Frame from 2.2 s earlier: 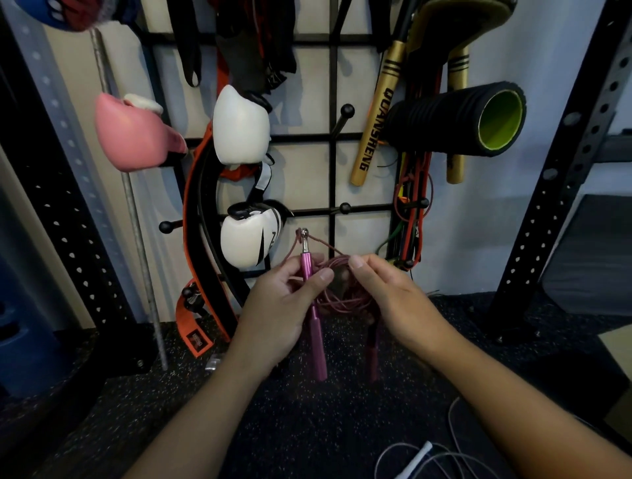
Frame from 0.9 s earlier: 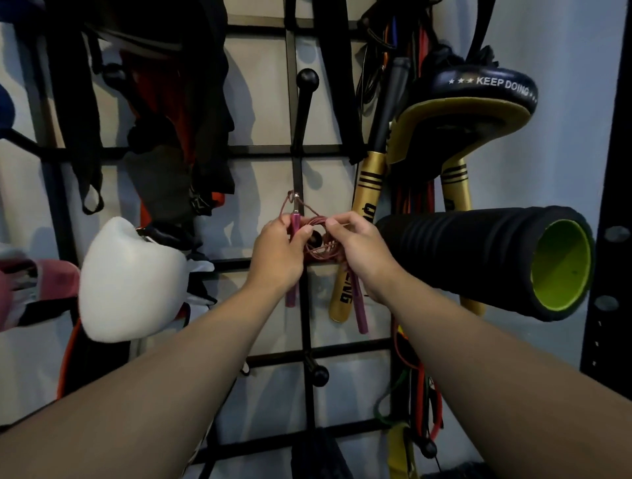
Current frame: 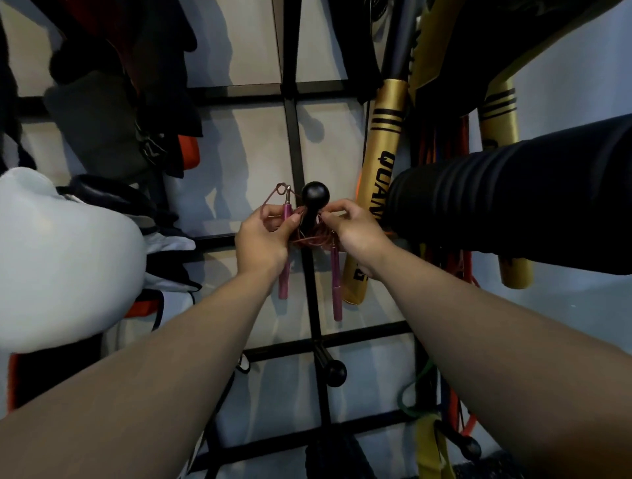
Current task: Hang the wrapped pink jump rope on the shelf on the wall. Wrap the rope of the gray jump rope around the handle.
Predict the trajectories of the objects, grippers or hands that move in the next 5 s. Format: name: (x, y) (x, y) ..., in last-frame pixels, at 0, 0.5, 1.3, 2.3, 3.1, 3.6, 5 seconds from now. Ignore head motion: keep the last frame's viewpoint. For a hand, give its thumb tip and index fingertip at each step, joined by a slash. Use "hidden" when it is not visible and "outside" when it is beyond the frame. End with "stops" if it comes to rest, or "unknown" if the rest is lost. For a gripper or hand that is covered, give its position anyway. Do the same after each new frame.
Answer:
pink jump rope: (310, 235) (308, 240) (303, 248) stops
gray jump rope with white handle: (314, 288) (335, 267) hidden hidden hidden hidden hidden
left hand: (296, 219)/(291, 218) (296, 234)/(284, 230) (394, 449)/(382, 454) outside unknown
right hand: (326, 215)/(321, 214) (315, 226)/(321, 224) (534, 409)/(518, 405) outside unknown

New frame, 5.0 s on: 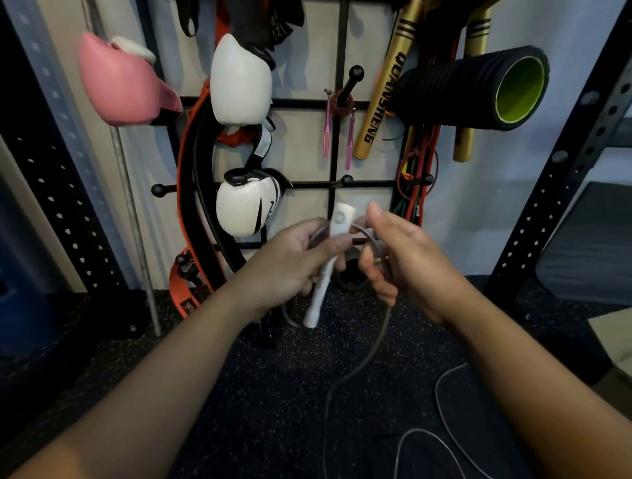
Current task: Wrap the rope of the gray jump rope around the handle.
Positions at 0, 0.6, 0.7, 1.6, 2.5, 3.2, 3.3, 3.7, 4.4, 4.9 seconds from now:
gray jump rope with white handle: (331, 263) (304, 228) (308, 229) (313, 232) (325, 214) (341, 287) (337, 261) (315, 220) (336, 281) (341, 276)
left hand: (340, 231)/(345, 240) (276, 195)/(298, 203) (287, 198)/(298, 207) (285, 181)/(310, 208) (322, 215)/(332, 220) (370, 273)/(368, 263) (355, 236)/(356, 235) (289, 183)/(307, 196) (351, 280)/(346, 236) (353, 232)/(341, 265)
right hand: (368, 213)/(350, 236) (344, 244)/(336, 259) (348, 242)/(343, 256) (409, 199)/(374, 256) (361, 219)/(364, 233) (375, 201)/(367, 240) (409, 175)/(376, 242) (348, 216)/(337, 239) (341, 253)/(356, 281) (404, 183)/(386, 252)

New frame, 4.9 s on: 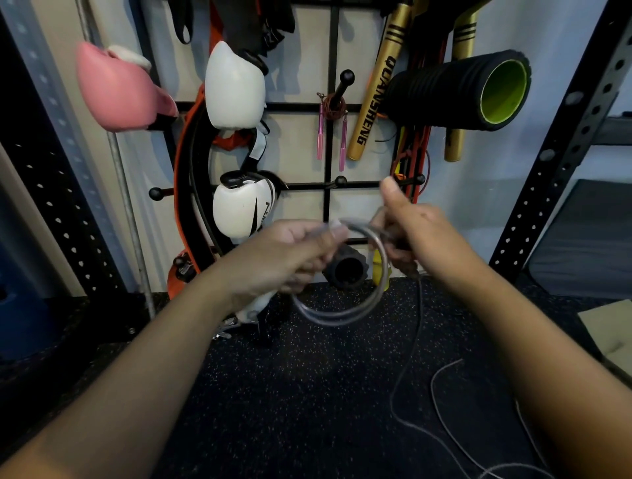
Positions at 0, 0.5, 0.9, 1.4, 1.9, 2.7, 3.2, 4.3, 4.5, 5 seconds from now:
gray jump rope with white handle: (331, 271) (315, 207) (322, 247) (321, 303) (334, 235) (335, 286) (336, 273) (318, 274) (326, 285) (334, 274)
left hand: (341, 228)/(330, 260) (281, 190)/(312, 215) (322, 218)/(303, 177) (359, 310)/(353, 278) (323, 205)/(321, 207) (355, 288)/(346, 260) (342, 231)/(335, 256) (345, 269)/(338, 188) (362, 323)/(363, 234) (344, 257)/(343, 253)
right hand: (388, 182)/(373, 248) (339, 222)/(324, 232) (347, 240)/(357, 261) (332, 277)/(354, 256) (380, 197)/(347, 251) (328, 228)/(340, 241) (390, 182)/(374, 249) (342, 266)/(361, 276) (342, 282)/(355, 266) (399, 186)/(374, 246)

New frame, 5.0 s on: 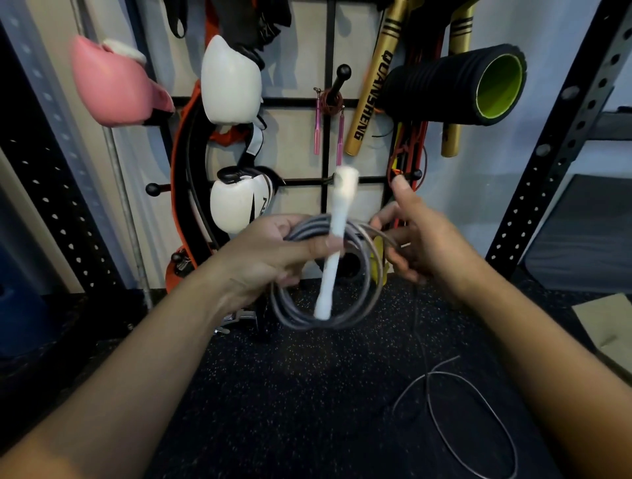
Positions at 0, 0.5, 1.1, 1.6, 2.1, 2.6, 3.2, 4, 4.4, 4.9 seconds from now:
gray jump rope with white handle: (330, 267) (342, 252) (359, 313) (349, 229) (293, 201) (315, 209) (329, 279) (330, 303) (319, 218) (334, 256)
left hand: (339, 250)/(338, 246) (342, 218)/(330, 220) (369, 314)/(370, 305) (338, 202)/(346, 226) (260, 188)/(293, 213) (323, 218)/(342, 233) (356, 314)/(357, 242) (357, 311)/(355, 283) (310, 191)/(306, 199) (316, 204)/(263, 148)
right hand: (393, 179)/(369, 239) (348, 234)/(339, 237) (359, 212)/(364, 246) (428, 168)/(390, 250) (320, 247)/(322, 241) (341, 220)/(336, 241) (333, 270)/(355, 277) (342, 267)/(352, 259) (374, 204)/(334, 249) (342, 247)/(352, 274)

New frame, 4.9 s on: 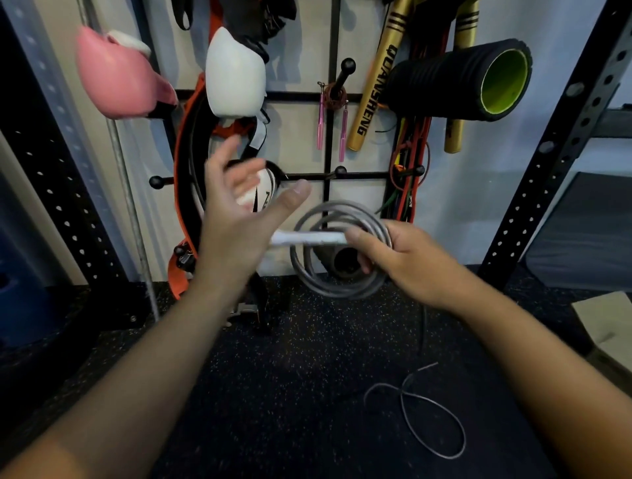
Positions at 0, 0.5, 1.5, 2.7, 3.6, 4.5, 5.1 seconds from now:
gray jump rope with white handle: (338, 247) (345, 306) (321, 211) (333, 298) (335, 228) (342, 230) (337, 223)
left hand: (321, 195)/(269, 140) (375, 290)/(370, 278) (324, 210)/(340, 232) (368, 307)/(361, 277) (327, 193)/(310, 190) (336, 196)/(336, 215) (347, 228)/(337, 229)
right hand: (346, 238)/(355, 266) (343, 246)/(352, 249) (344, 226)/(344, 228) (343, 269)/(356, 260) (353, 218)/(348, 228) (425, 193)/(385, 253) (360, 235)/(356, 253)

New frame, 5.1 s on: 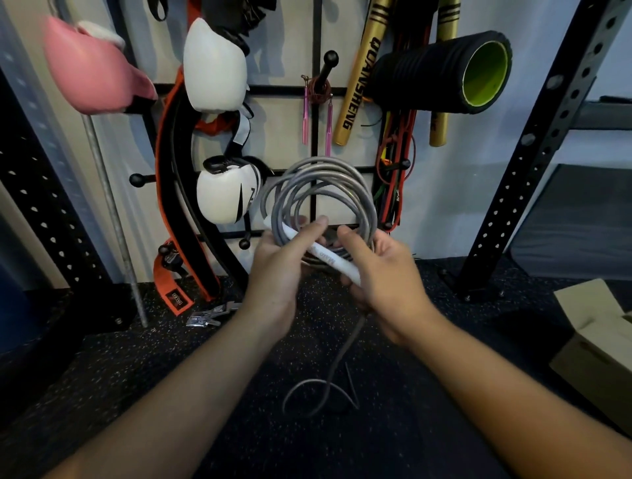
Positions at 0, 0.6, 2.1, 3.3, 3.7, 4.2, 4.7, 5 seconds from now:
gray jump rope with white handle: (319, 217) (329, 297) (338, 253) (309, 215) (337, 234) (331, 295) (324, 240) (332, 245)
left hand: (329, 222)/(320, 224) (364, 315)/(359, 247) (323, 216)/(284, 147) (303, 209)/(324, 232) (330, 230)/(301, 164) (363, 307)/(361, 261) (323, 206)/(319, 220) (329, 204)/(308, 203)
right hand: (343, 229)/(339, 248) (339, 281)/(352, 253) (342, 235)/(341, 250) (335, 231)/(325, 241) (358, 237)/(365, 251) (334, 278)/(356, 244) (360, 210)/(334, 244) (342, 233)/(336, 230)

